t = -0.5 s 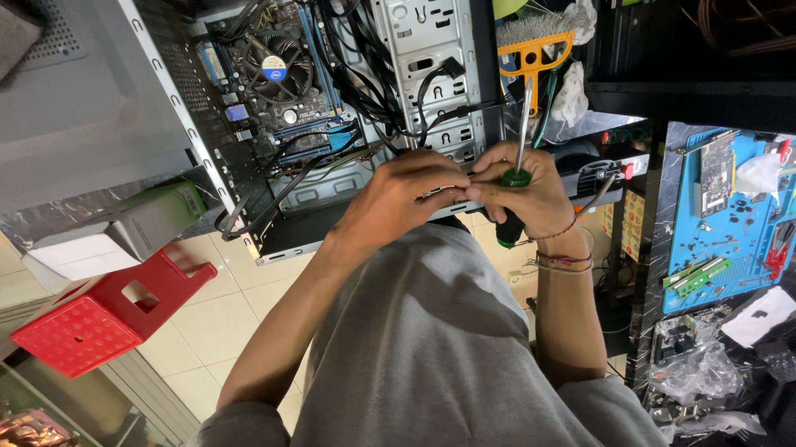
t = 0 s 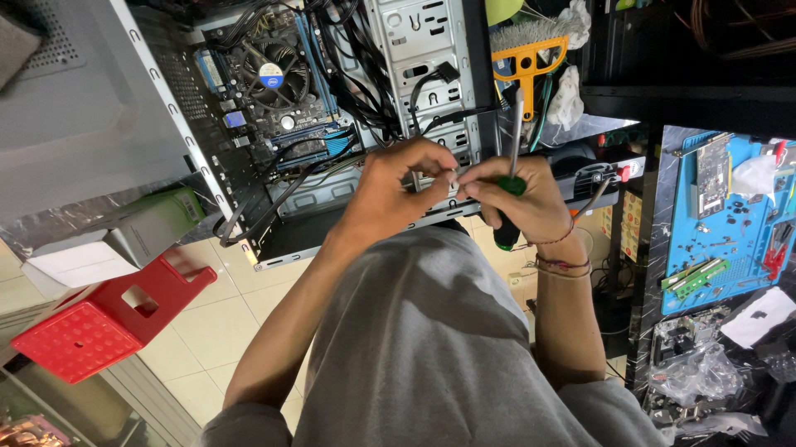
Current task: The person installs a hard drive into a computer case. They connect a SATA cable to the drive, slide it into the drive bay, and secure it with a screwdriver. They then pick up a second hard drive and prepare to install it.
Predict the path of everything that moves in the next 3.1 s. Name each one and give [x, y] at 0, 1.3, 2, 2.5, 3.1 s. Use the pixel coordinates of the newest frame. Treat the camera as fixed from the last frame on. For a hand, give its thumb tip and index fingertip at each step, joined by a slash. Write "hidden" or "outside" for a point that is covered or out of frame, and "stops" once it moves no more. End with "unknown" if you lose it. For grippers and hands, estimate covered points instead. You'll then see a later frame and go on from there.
green-handled screwdriver: [512, 183] [478, 225] [508, 175] [512, 152] [526, 158]
small screw: [456, 175] [438, 163] [428, 141] [425, 150] [425, 147]
left hand: [452, 176]/[457, 164] [434, 156]/[446, 152] [418, 147]/[423, 136] [418, 158]/[421, 146] [423, 157]/[421, 140]
right hand: [467, 191]/[464, 182] [442, 232]/[469, 256] [465, 174]/[470, 165] [477, 135]/[483, 127] [484, 153]/[504, 138]

